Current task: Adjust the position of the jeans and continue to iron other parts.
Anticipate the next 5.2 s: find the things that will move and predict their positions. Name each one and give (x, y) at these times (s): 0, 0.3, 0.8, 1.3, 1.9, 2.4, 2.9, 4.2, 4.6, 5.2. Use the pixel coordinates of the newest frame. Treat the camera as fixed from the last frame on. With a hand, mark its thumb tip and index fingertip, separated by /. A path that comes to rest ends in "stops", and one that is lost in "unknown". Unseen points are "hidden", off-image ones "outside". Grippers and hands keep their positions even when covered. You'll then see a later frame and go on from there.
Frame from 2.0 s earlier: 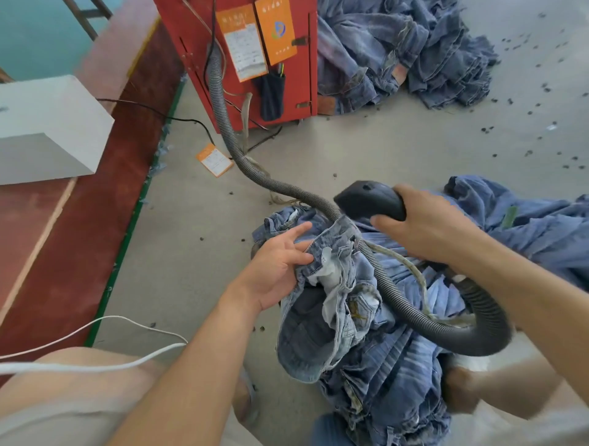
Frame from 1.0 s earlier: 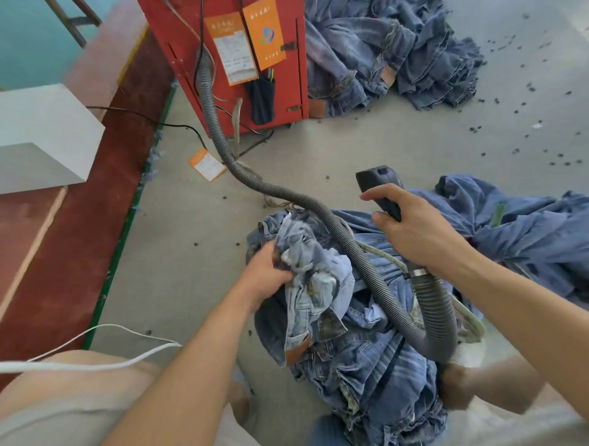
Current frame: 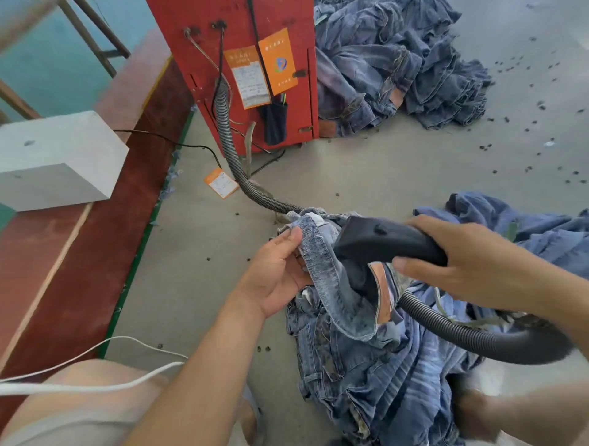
black handheld trimmer with ribbed hose: (391, 242) (370, 219) (381, 198) (416, 198) (440, 186) (416, 182) (416, 186) (393, 220) (368, 247) (377, 216)
blue jeans with camouflage pocket flaps: (348, 285) (351, 285) (344, 269) (337, 250) (353, 244) (366, 276) (367, 268) (326, 285) (340, 304) (340, 305)
left hand: (304, 231)/(322, 230) (310, 239)/(329, 242) (305, 236)/(315, 237) (318, 260)/(313, 228) (324, 281)/(319, 256) (359, 335)/(352, 321) (322, 248)/(309, 229) (309, 249)/(324, 244) (342, 270)/(341, 255) (344, 280)/(343, 268)
right hand: (396, 262)/(397, 248) (368, 239)/(377, 229) (377, 217)/(386, 195) (385, 220)/(403, 168) (418, 213)/(440, 151) (398, 220)/(413, 153) (405, 221)/(415, 157) (405, 240)/(405, 228) (367, 251)/(387, 259) (376, 223)/(395, 235)

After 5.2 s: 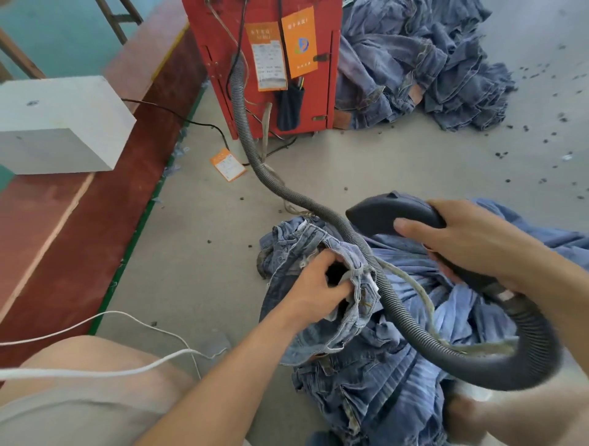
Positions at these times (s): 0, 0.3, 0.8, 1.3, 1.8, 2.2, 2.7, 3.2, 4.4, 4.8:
black handheld trimmer with ribbed hose: (398, 214) (392, 212) (409, 209) (401, 224) (417, 215) (385, 223) (393, 217) (388, 222) (406, 220) (411, 219)
blue jeans with camouflage pocket flaps: (345, 302) (346, 301) (345, 305) (349, 305) (337, 289) (340, 283) (335, 280) (344, 284) (343, 291) (346, 286)
left hand: (352, 277)/(352, 264) (357, 288)/(362, 275) (357, 296)/(365, 280) (359, 301)/(372, 282) (340, 254)/(342, 247) (332, 254)/(349, 233) (325, 254)/(337, 232) (337, 262)/(346, 230) (353, 260)/(345, 245) (359, 271)/(356, 235)
right hand: (396, 222)/(414, 236) (386, 222)/(403, 233) (402, 219)/(420, 229) (398, 234)/(413, 239) (413, 227)/(432, 235) (380, 234)/(395, 235) (387, 228)/(402, 228) (384, 231)/(397, 235) (401, 229)/(417, 234) (407, 227)/(421, 232)

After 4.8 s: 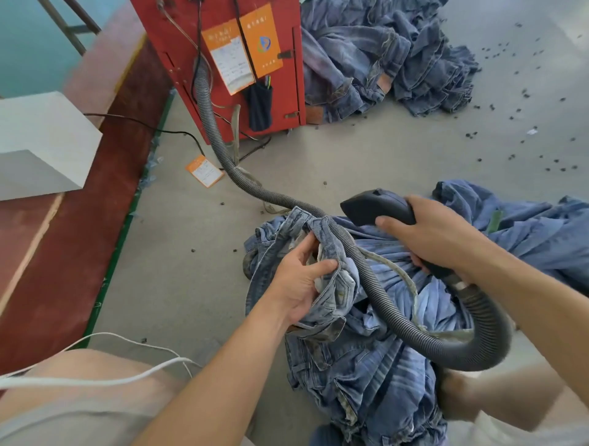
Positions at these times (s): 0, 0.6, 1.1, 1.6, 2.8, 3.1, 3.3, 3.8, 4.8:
black handheld trimmer with ribbed hose: (382, 208) (353, 239) (386, 208) (384, 220) (395, 183) (386, 216) (376, 227) (372, 230) (345, 244)
blue jeans with camouflage pocket flaps: (327, 280) (324, 285) (310, 274) (311, 277) (311, 261) (314, 265) (300, 269) (297, 269) (302, 269)
left hand: (337, 265)/(332, 229) (314, 250)/(329, 234) (275, 236)/(282, 239) (265, 243)/(245, 240) (277, 225)/(282, 206) (265, 241)/(272, 234) (246, 235)/(255, 232) (266, 247)/(269, 245) (243, 229)/(239, 229)
right hand: (378, 217)/(393, 220) (351, 248)/(362, 245) (386, 220)/(401, 214) (384, 235)/(388, 211) (390, 203)/(405, 187) (388, 239)/(392, 218) (378, 249)/(380, 226) (377, 250)/(378, 227) (346, 253)/(358, 240)

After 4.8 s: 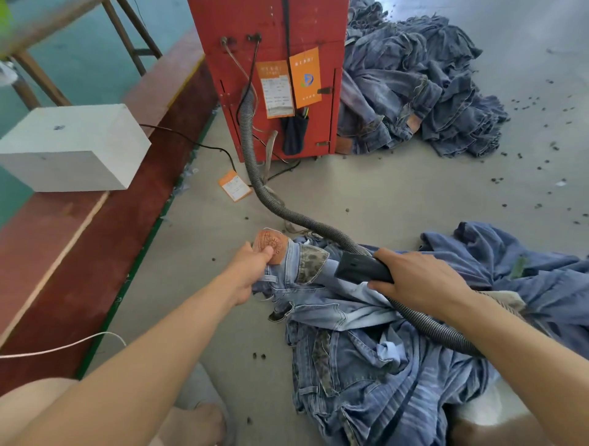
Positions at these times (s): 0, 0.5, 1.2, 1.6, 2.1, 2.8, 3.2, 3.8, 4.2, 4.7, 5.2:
black handheld trimmer with ribbed hose: (368, 269) (357, 258) (341, 271) (351, 271) (358, 259) (382, 217) (377, 222) (383, 235) (388, 226) (373, 240) (366, 253)
left hand: (271, 244)/(266, 243) (298, 288)/(273, 292) (286, 270)/(305, 273) (284, 273)/(301, 278) (289, 263)/(307, 266) (297, 262)/(297, 244) (304, 255)/(321, 255) (283, 236)/(295, 253) (275, 264)/(264, 217) (294, 282)/(282, 278) (289, 261)/(292, 259)
right hand: (368, 279)/(381, 268) (356, 268)/(368, 255) (340, 282)/(345, 263) (352, 284)/(355, 269) (358, 274)/(362, 260) (370, 233)/(390, 196) (369, 245)/(355, 211) (382, 256)/(388, 224) (384, 247)/(385, 209) (371, 257)/(362, 219) (368, 271)/(360, 235)

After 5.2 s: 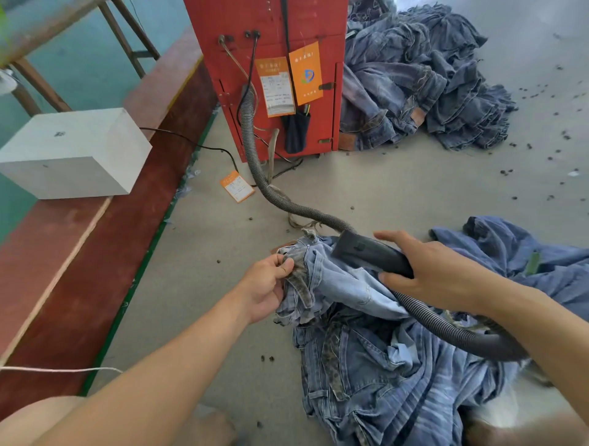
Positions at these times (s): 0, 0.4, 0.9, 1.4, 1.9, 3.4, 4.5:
black handheld trimmer with ribbed hose: (375, 255) (364, 238) (376, 230) (382, 219) (380, 232) (307, 86) (396, 217)
blue jeans with camouflage pocket flaps: (336, 285) (338, 289) (337, 292) (330, 283) (332, 288) hidden (517, 353)
blue jeans with camouflage pocket flaps: hidden hidden hidden hidden hidden (380, 274) (367, 283)
left hand: (295, 263)/(298, 262) (304, 267)/(307, 266) (300, 277)/(308, 272) (254, 258)/(261, 254) (263, 254)/(266, 243) unknown
right hand: (378, 273)/(368, 236) (363, 251)/(373, 253) (373, 232)/(390, 250) (382, 233)/(392, 226) (385, 251)/(385, 226) (330, 104)/(321, 56) (400, 237)/(401, 212)

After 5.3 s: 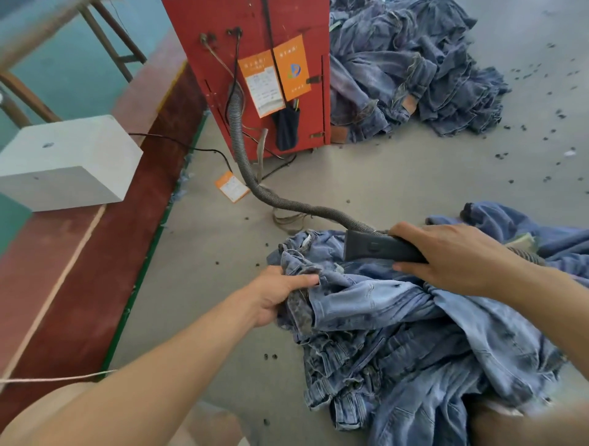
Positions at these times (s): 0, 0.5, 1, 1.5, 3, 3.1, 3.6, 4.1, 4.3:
black handheld trimmer with ribbed hose: (387, 247) (363, 246) (364, 227) (376, 227) (387, 241) (371, 261) (388, 239) (380, 245) (379, 246)
blue jeans with camouflage pocket flaps: (354, 299) (359, 292) (358, 290) (353, 290) (347, 290) (350, 301) (345, 289) stops
left hand: (319, 277)/(314, 277) (311, 255)/(330, 262) (310, 253)/(328, 257) (313, 256)/(329, 259) (319, 275)/(332, 262) (322, 279)/(336, 265) (304, 263)/(291, 257) (305, 271)/(292, 254) (308, 274)/(300, 266)
right hand: (393, 264)/(394, 241) (373, 260)/(366, 235) (370, 248)/(368, 222) (373, 234)/(390, 240) (384, 251)/(402, 251) (370, 269)/(386, 267) (390, 254)/(400, 246) (383, 258)/(393, 247) (382, 259)/(392, 247)

